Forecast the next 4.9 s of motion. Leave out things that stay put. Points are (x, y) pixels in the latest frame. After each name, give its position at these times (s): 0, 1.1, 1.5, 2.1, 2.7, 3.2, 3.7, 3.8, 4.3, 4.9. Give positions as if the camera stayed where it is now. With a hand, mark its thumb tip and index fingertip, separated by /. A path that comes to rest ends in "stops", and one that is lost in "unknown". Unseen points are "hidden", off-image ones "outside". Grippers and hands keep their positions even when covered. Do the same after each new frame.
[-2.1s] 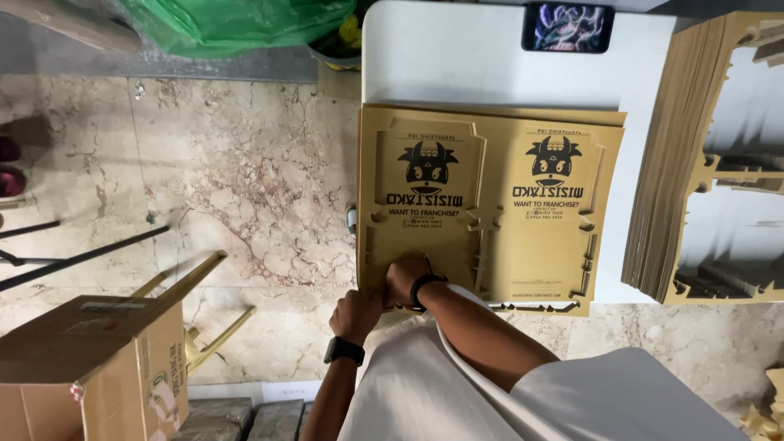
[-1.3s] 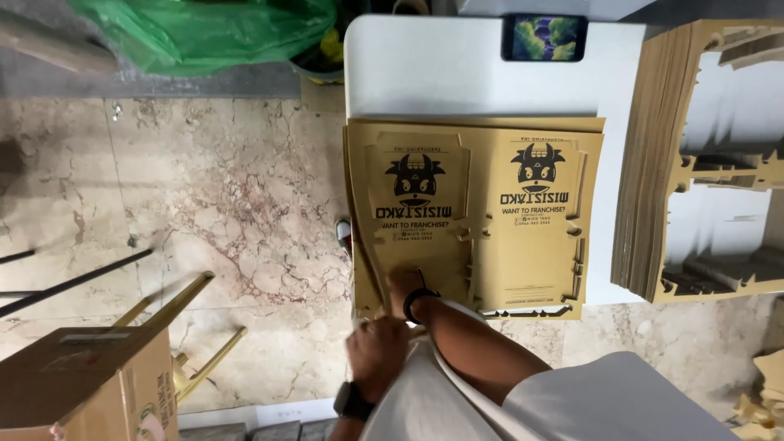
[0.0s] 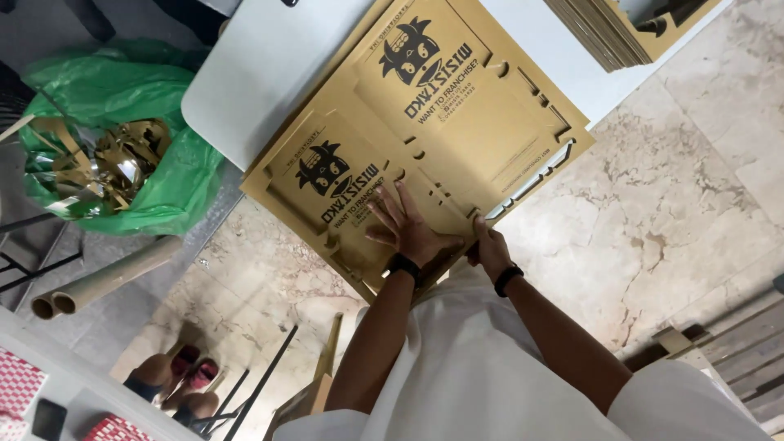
left hand: (462, 238)/(396, 183) (436, 238)/(399, 183) (424, 235)/(399, 183) (396, 219)/(372, 199) (343, 253)/(316, 221) (339, 237)/(310, 229) (340, 249)/(317, 221) (339, 252)/(320, 219) (345, 248)/(326, 217) (340, 252)/(331, 226)
right hand: (479, 216)/(467, 242) (454, 233)/(465, 234) (462, 236)/(465, 244) (462, 228)/(463, 231) (463, 223)/(466, 214) (463, 223)/(465, 220) (466, 225)/(475, 236) (462, 224)/(476, 237) (466, 221)/(481, 235) (472, 217)/(484, 228)

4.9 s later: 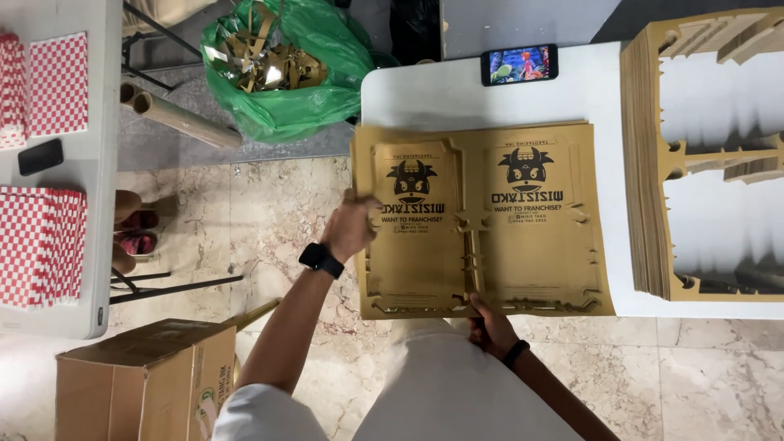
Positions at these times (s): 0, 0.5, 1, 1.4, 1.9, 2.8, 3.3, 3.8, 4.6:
right hand: (471, 295)/(470, 312) (470, 305)/(471, 321) (509, 322)/(510, 324) (519, 318)/(516, 321) (521, 318)/(516, 322) (574, 257)/(574, 254) (574, 231)/(566, 197) (576, 230)/(571, 203) (581, 228)/(574, 205)

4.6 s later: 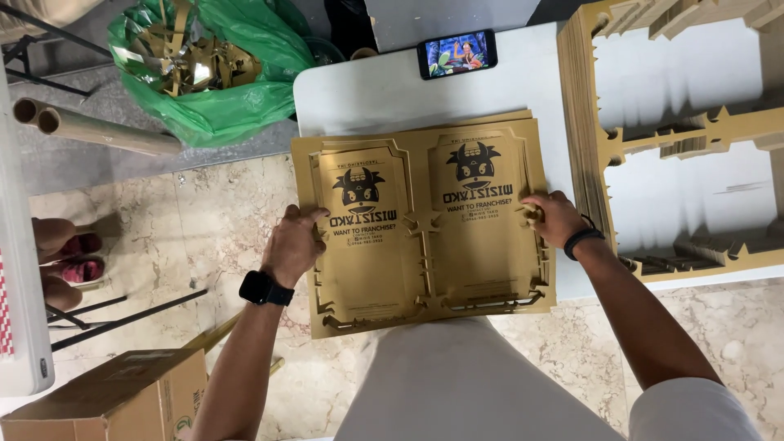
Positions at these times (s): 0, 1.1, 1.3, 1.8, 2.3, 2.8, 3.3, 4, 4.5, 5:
left hand: (320, 248)/(330, 216) (321, 248)/(330, 218) (322, 249)/(331, 218) (323, 249)/(330, 218) (322, 248)/(329, 221) (322, 246)/(330, 219) (325, 252)/(345, 213) (316, 236)/(337, 209) (311, 234)/(323, 217) (316, 240)/(335, 217)
right hand: (533, 223)/(525, 199) (529, 224)/(528, 200) (530, 230)/(531, 199) (538, 232)/(535, 205) (535, 230)/(530, 199) (533, 229)/(522, 200) (528, 232)/(525, 208) (536, 221)/(530, 199) (543, 243)/(530, 214) (523, 233)/(518, 209)

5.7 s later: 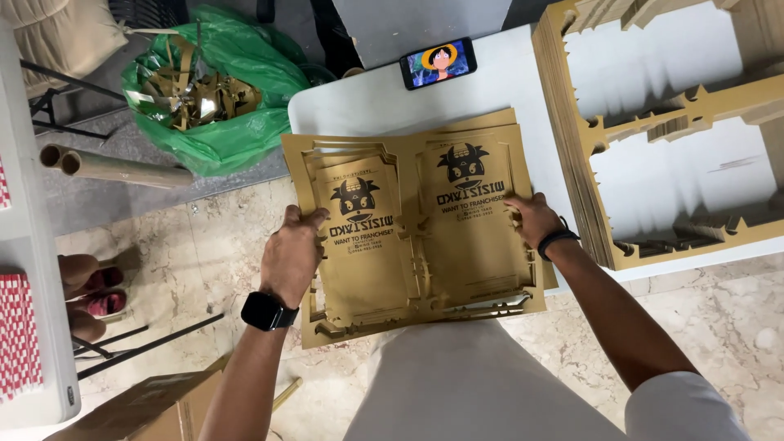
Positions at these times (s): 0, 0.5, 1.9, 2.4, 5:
bunch of die-cut cardboard border frames: (413, 224) (412, 225) (425, 240) (429, 288) (684, 102)
left hand: (309, 250)/(326, 222) (309, 256)/(323, 224) (268, 280)/(278, 240) (262, 318)/(268, 264) unknown
right hand: (517, 228)/(506, 204) (522, 227)/(517, 203) (640, 269)/(625, 220) (639, 294)/(625, 244) (717, 236)/(742, 222)

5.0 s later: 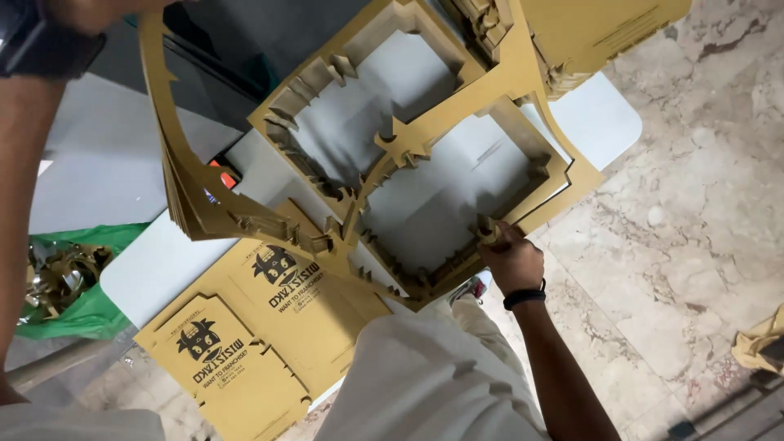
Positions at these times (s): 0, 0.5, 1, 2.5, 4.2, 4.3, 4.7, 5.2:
bunch of die-cut cardboard border frames: (402, 147) (407, 149) (411, 149) (403, 140) (409, 162) stops
stack of printed cardboard box blanks: (227, 371) (227, 371) (227, 371) (227, 371) (227, 371) (231, 376) (203, 405) outside

